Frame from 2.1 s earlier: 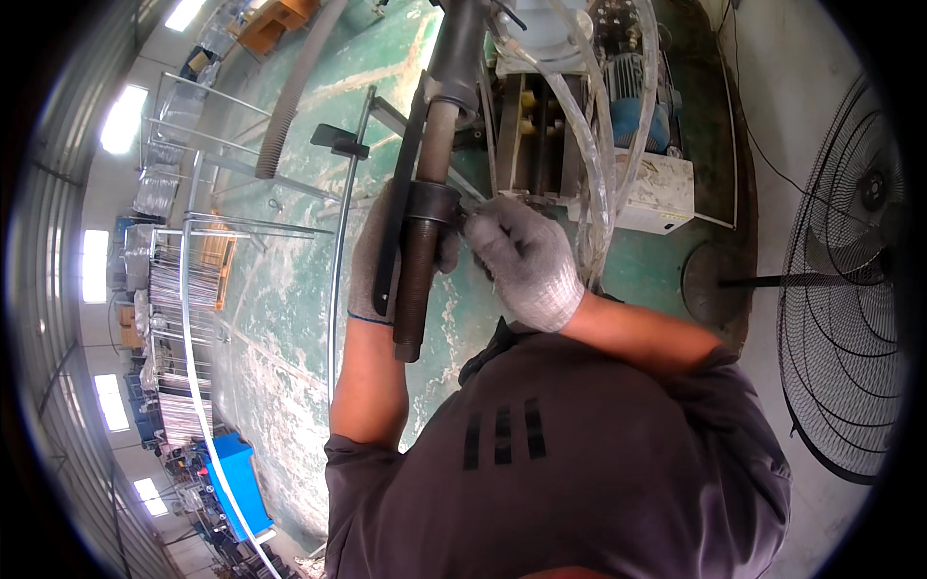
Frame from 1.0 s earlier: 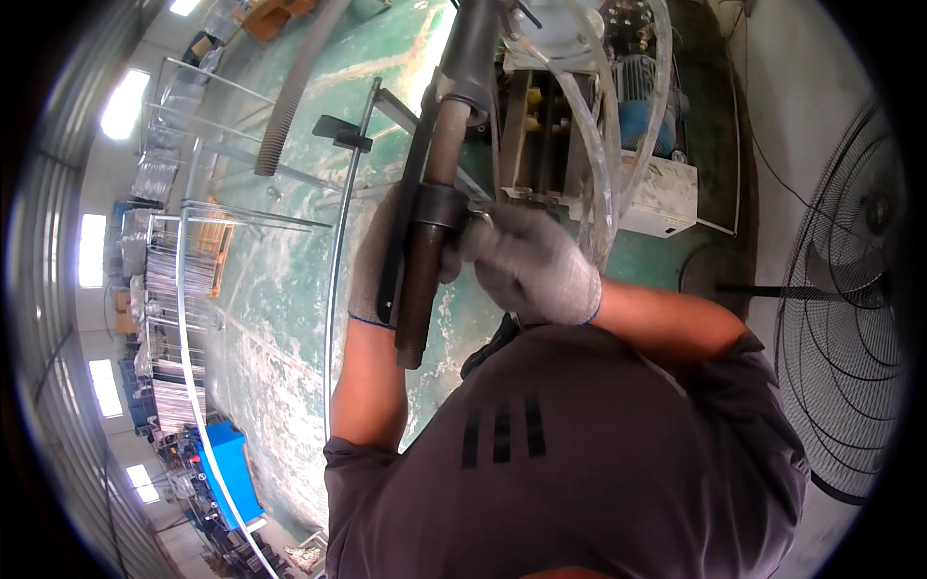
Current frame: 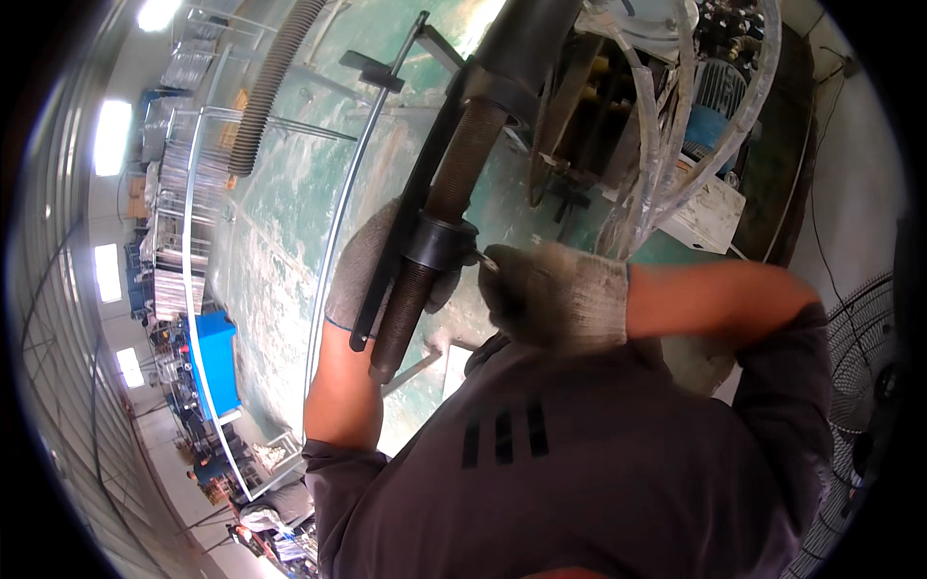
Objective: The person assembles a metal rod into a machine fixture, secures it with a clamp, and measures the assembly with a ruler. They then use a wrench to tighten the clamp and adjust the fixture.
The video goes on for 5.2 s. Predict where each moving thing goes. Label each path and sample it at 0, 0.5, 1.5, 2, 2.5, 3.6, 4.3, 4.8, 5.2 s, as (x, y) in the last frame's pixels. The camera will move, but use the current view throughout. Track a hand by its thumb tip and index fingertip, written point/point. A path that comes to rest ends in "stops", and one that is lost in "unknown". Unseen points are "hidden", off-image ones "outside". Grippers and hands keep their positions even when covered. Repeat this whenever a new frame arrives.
silver hex key: (488, 262) (489, 263) (556, 168) (510, 188) (504, 221) hidden (614, 244) (584, 260) (595, 253)
green and gray tape measure: hidden hidden outside outside outside outside (573, 276) (569, 303) (491, 384)
left hand: (435, 209)/(458, 207) (471, 262)/(456, 205) (354, 237)/(398, 226) (331, 314)/(333, 302) (335, 304)/(335, 291) (345, 392)/(325, 381) (587, 305)/(553, 246) (599, 318)/(551, 266) (502, 362)/(499, 362)
right hand: (495, 297)/(500, 284) (522, 292)/(521, 259) (529, 225)/(537, 192) (497, 251)/(461, 202) (477, 239)/(433, 205) outside (595, 327)/(556, 248) (584, 301)/(571, 273) (637, 57)/(659, 91)

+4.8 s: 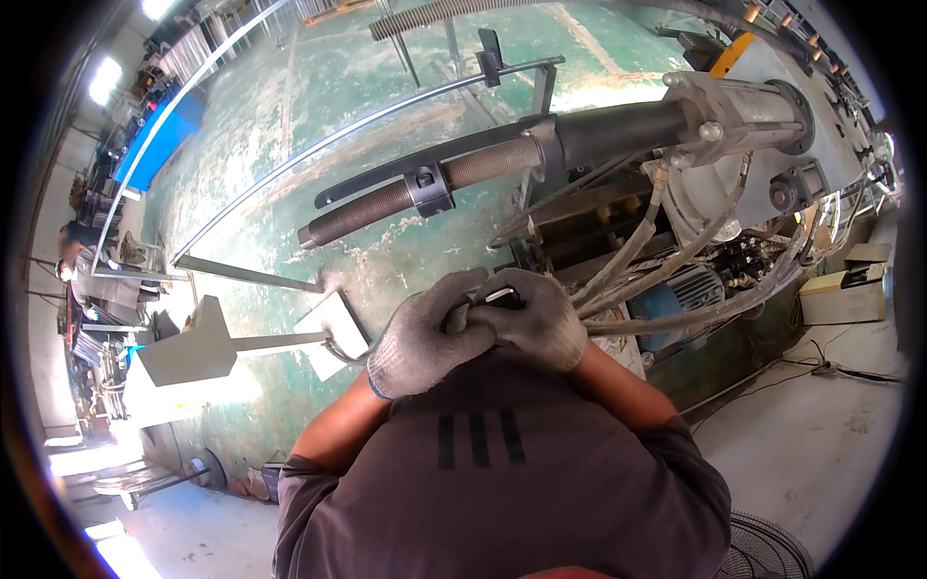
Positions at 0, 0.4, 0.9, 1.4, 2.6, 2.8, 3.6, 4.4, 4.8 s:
silver hex key: (501, 294) (513, 294) (531, 295) (520, 270) (520, 270) (525, 275) (470, 257) (511, 267) (502, 264)
green and gray tape measure: (466, 313) (364, 323) (297, 327) (275, 328) (271, 319) (275, 324) (277, 332) (279, 329) (275, 325)
left hand: (478, 338)/(477, 278) (386, 314)/(384, 312) (305, 312)/(305, 326) (283, 309)/(282, 321) (281, 292)/(276, 307) (285, 299)/(283, 312) (290, 308)/(289, 314) (292, 303)/(288, 313) (284, 300)/(282, 310)
right hand: (478, 319)/(484, 296) (654, 210)/(646, 240) (567, 213)/(552, 224) (538, 191)/(533, 205) (542, 184)/(537, 201) (553, 203)/(529, 208) (454, 209)/(444, 181) (537, 194)/(521, 214) (526, 186)/(515, 209)

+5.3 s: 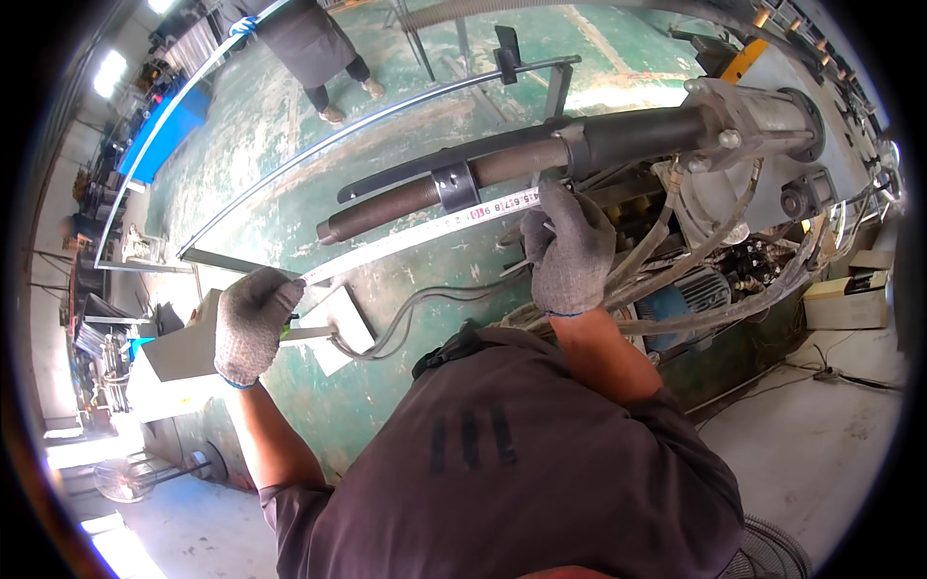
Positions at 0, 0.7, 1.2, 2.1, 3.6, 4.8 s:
left hand: (294, 288)/(294, 297) (295, 286)/(294, 294) (298, 290)/(296, 299) (313, 297)/(311, 299) (295, 285)/(294, 293) (296, 284)/(293, 293)
right hand: (552, 184)/(538, 204) (551, 185)/(538, 202) (551, 200)/(535, 205) (514, 221)/(507, 204) (554, 188)/(536, 206) (555, 185)/(539, 202)

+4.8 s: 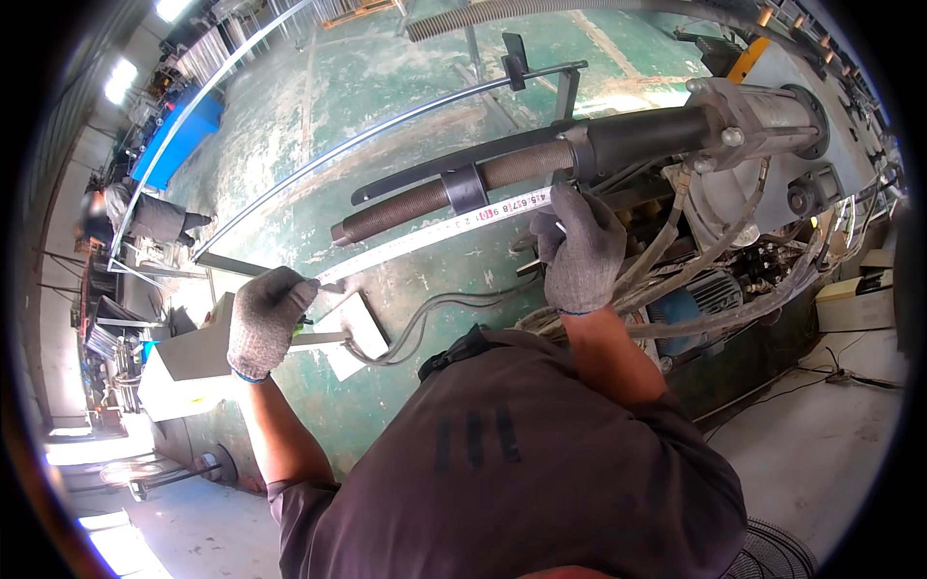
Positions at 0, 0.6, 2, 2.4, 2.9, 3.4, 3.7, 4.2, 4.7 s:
silver hex key: (530, 266) (531, 267) hidden hidden (466, 301) hidden hidden hidden (503, 279)
green and gray tape measure: (298, 314) (302, 313) (410, 337) (521, 299) (782, 173) (758, 106) stops
left hand: (310, 286)/(307, 295) (314, 285)/(307, 296) (426, 306)/(420, 310) (517, 247)/(528, 263) (492, 297)/(496, 277) (321, 202)/(326, 189) (363, 158)/(367, 147) (417, 105)/(440, 123) (431, 122)/(453, 156)
right hand: (561, 187)/(547, 204) (562, 187)/(546, 201) (515, 260)/(513, 269) (506, 326)/(530, 253) (738, 177)/(781, 150) (746, 110)/(765, 114) (778, 169)/(778, 164) (534, 302)/(522, 293) (513, 287)/(498, 276)

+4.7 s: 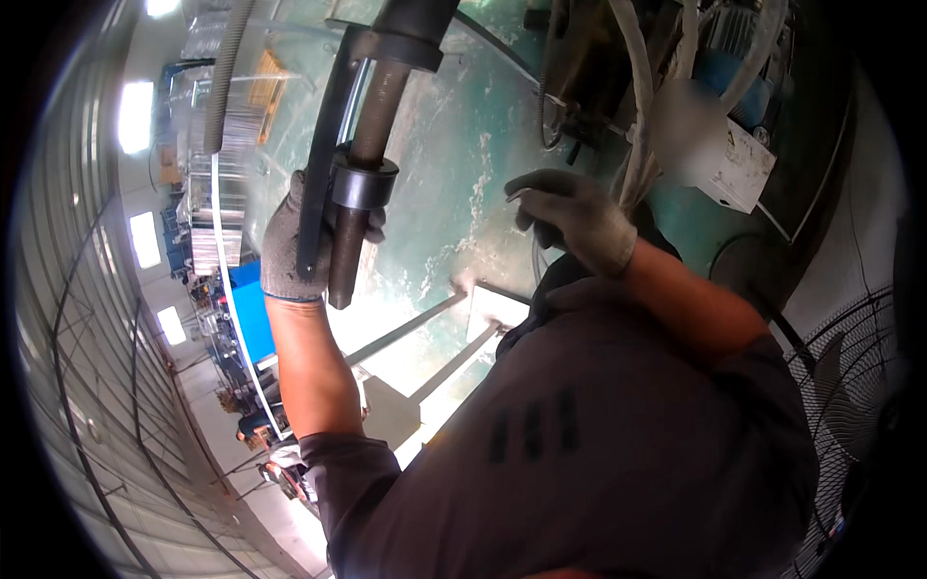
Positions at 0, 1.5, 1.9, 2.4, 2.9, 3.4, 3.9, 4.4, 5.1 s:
silver hex key: (516, 197) (469, 189) (457, 198) (491, 199) (458, 199) (432, 199) (373, 152) (363, 128) (376, 108)
black metal clamp collar: (364, 182) (366, 173) (372, 179) (359, 163) stops
left hand: (304, 164)/(361, 157) (300, 160)/(350, 170) (315, 164)/(380, 172) (350, 178)/(392, 174) (472, 243)/(482, 238) (421, 212)/(432, 195) (351, 157)/(368, 146) (341, 129)/(353, 124) (353, 106)/(367, 103)
right hand: (528, 196)/(512, 198) (481, 199)/(469, 196) (473, 202)/(462, 199) (496, 208)/(487, 199) (516, 186)/(518, 180) (449, 165)/(457, 165) (403, 153)/(415, 139) (397, 162)/(409, 137) (410, 145)/(424, 120)

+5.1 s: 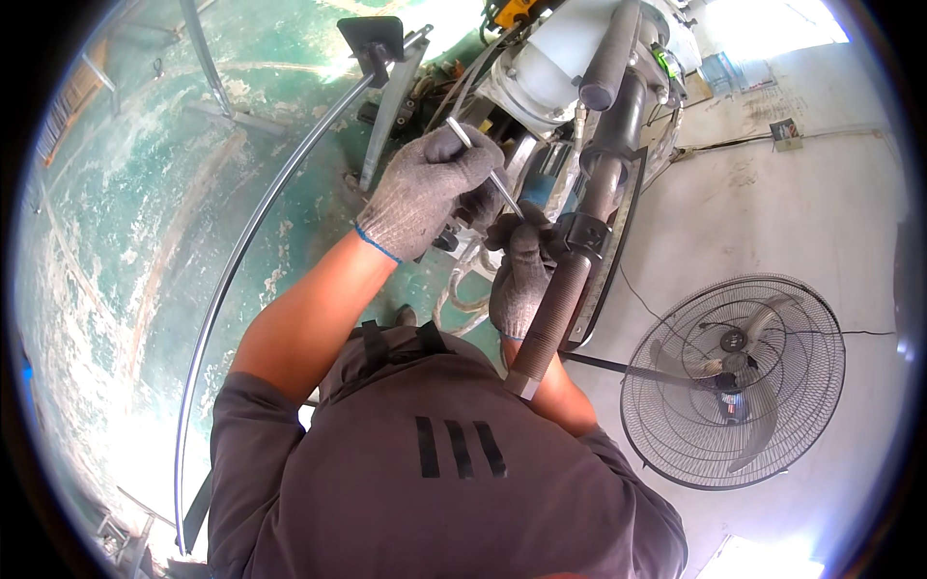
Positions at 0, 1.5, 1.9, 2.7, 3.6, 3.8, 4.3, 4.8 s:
silver hex key: (488, 171) (504, 176) (514, 205) hidden hidden (447, 223) (480, 257) hidden
left hand: (490, 157)/(496, 163) (468, 94)/(508, 108) (481, 107)/(481, 135) (425, 283)/(419, 297) (472, 236)/(478, 241) (434, 226)/(434, 213) (460, 277)/(469, 255) (460, 454)/(456, 454)
right hand: (527, 227)/(520, 207) (629, 201)/(580, 199) (628, 195)/(581, 195) (637, 192)/(596, 208) (505, 302)/(482, 299) (486, 358)/(476, 356) (514, 469)/(508, 468) (511, 454)/(505, 456)

